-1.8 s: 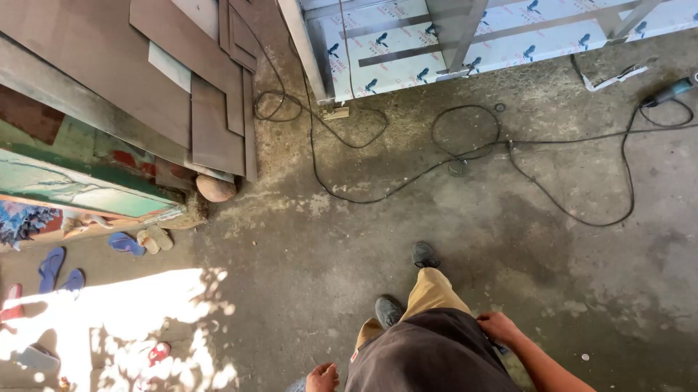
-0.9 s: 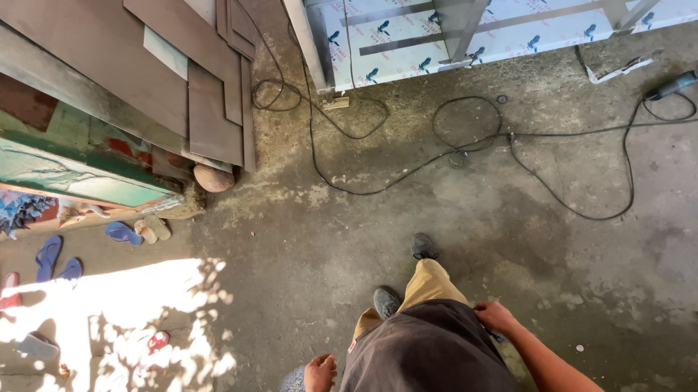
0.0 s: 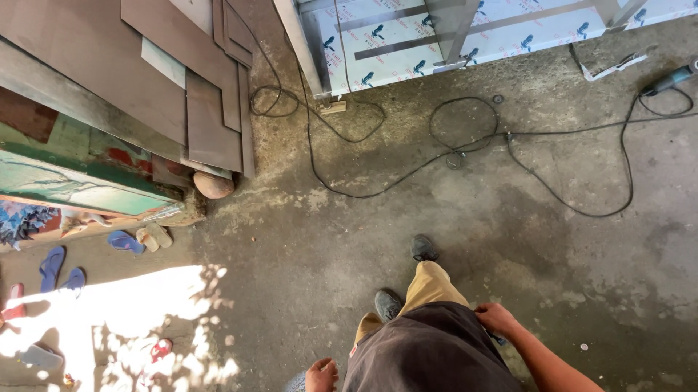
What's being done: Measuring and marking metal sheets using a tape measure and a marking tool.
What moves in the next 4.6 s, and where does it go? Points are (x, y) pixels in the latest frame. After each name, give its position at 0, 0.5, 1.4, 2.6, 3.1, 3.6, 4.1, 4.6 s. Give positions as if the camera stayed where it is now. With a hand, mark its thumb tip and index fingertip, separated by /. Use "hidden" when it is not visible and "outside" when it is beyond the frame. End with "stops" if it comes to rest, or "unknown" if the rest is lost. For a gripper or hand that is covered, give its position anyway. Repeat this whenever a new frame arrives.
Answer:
black tape measure with yellow blade: (498, 338) (497, 337) (495, 334) (505, 347) (524, 303) (541, 232) (487, 154) outside
left hand: (334, 360)/(332, 357) (331, 360)/(329, 356) (332, 355)/(326, 352) (339, 352)/(334, 348) (353, 310)/(347, 308) (364, 232)/(359, 233) (330, 164)/(328, 168) (309, 33)/(300, 20)
right hand: (474, 314)/(475, 314) (474, 314)/(474, 314) (471, 311)/(473, 312) (484, 324)/(479, 321) (500, 279)/(501, 280) (521, 208)/(521, 216) (469, 138)/(471, 147) (462, 2)/outside

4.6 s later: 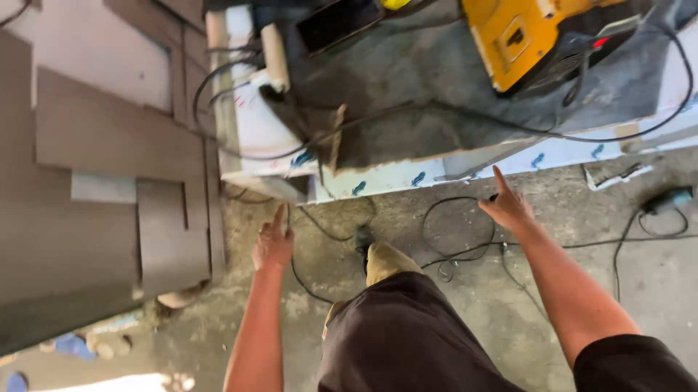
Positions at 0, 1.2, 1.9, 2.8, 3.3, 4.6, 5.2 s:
black tape measure with yellow blade: (493, 199) (421, 272) (140, 199) (83, 151) (71, 156) (67, 169) (67, 199)
left hand: (290, 230)/(279, 204) (231, 342)/(235, 335) (139, 190)/(151, 197) outside outside outside outside
right hand: (479, 202)/(497, 164) (395, 259)/(399, 263) (126, 208)/(130, 173) (74, 133)/(78, 140) (61, 139)/(65, 147) (65, 148)/(61, 158) (66, 179)/(63, 181)

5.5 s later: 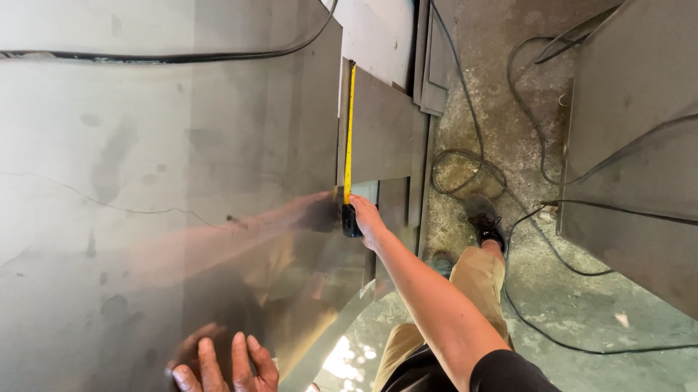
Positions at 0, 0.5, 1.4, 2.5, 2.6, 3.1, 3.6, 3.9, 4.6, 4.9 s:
black tape measure with yellow blade: (350, 220) (352, 218) (351, 218) (352, 219) (352, 219) (354, 215) (465, 278) (543, 309) outside outside
left hand: (251, 341)/(235, 336) (253, 340)/(238, 335) (248, 344)/(236, 335) (249, 345)/(234, 336) (247, 345)/(233, 335) (253, 343)/(238, 338) (249, 343)/(238, 337) (266, 350)/(260, 351) outside outside
right hand: (352, 196)/(343, 196) (348, 190)/(346, 202) (345, 186)/(343, 197) (344, 184)/(341, 194) (344, 184)/(342, 195) (350, 184)/(347, 194) (453, 246)/(460, 258) (526, 304)/(536, 306) outside outside

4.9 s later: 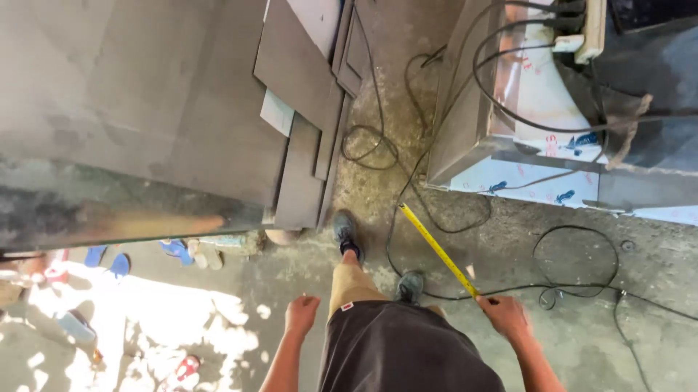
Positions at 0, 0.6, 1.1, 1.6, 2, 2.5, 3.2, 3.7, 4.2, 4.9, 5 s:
black tape measure with yellow blade: (490, 305) (505, 374) (508, 366) (497, 303) (503, 276) (465, 283) (367, 79) outside outside outside outside
left hand: (316, 301)/(313, 304) (323, 308)/(318, 308) (323, 301)/(317, 301) (339, 295)/(333, 294) (422, 249)/(425, 243) (395, 234)/(400, 237) (366, 62)/(375, 67) outside outside outside outside
right hand: (477, 299)/(486, 306) (494, 366)/(492, 361) (495, 340)/(496, 354) (488, 302)/(497, 305) (492, 278)/(499, 277) (454, 281)/(458, 281) (372, 41)/(364, 56) outside outside outside outside

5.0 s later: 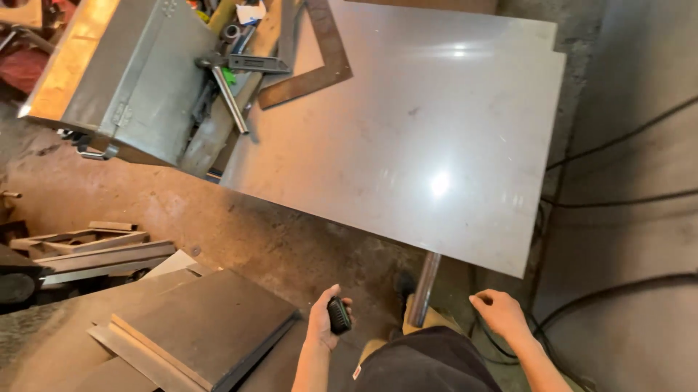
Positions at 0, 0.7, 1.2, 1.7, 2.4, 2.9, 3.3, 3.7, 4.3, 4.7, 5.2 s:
black tape measure with yellow blade: (339, 316) (307, 171) (302, 168) stops
left hand: (332, 287)/(339, 291) (316, 174)/(309, 151) (332, 172)/(325, 147) (393, 216)/(383, 157) (394, 214)/(383, 152) (393, 214)/(384, 152) (386, 213)/(379, 154) (381, 217)/(376, 156) (386, 215)/(377, 153) (384, 213)/(376, 154) (370, 201)/(369, 163)
right hand: (471, 298)/(476, 300) (426, 264)/(441, 266) (473, 272)/(500, 277) (494, 258)/(518, 272) (505, 253)/(514, 280) (510, 251)/(521, 275) (506, 254)/(523, 274) (500, 263)/(501, 283) (503, 238)/(531, 243) (501, 217)/(524, 221) (469, 238)/(515, 230)

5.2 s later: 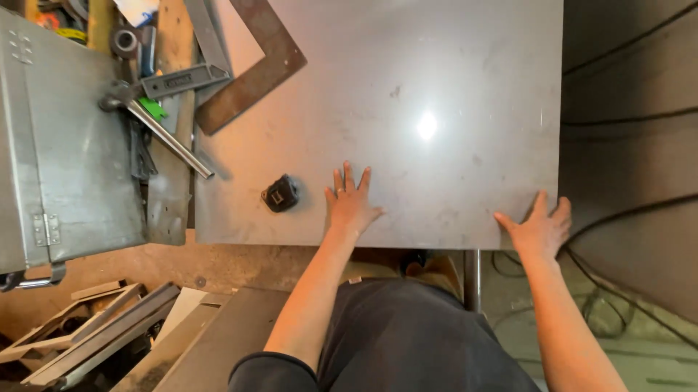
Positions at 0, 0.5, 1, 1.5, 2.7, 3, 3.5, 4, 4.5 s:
black tape measure with yellow blade: (280, 194) (285, 195) (286, 194) (333, 207) (367, 207) (369, 207) (369, 209) (370, 209) (345, 200)
left hand: (382, 212)/(365, 169) (300, 201)/(275, 176) (303, 201)/(276, 176) (349, 217)/(326, 190) (385, 225)/(392, 197) (387, 225)/(393, 197) (388, 226)/(394, 198) (387, 226)/(393, 198) (357, 211)/(340, 180)
right hand: (498, 216)/(546, 193) (401, 240)/(439, 216) (394, 242)/(412, 211) (465, 246)/(492, 221) (516, 222)/(559, 212) (522, 220)/(552, 213) (520, 222)/(554, 216) (521, 222)/(556, 214) (554, 240)/(571, 240)

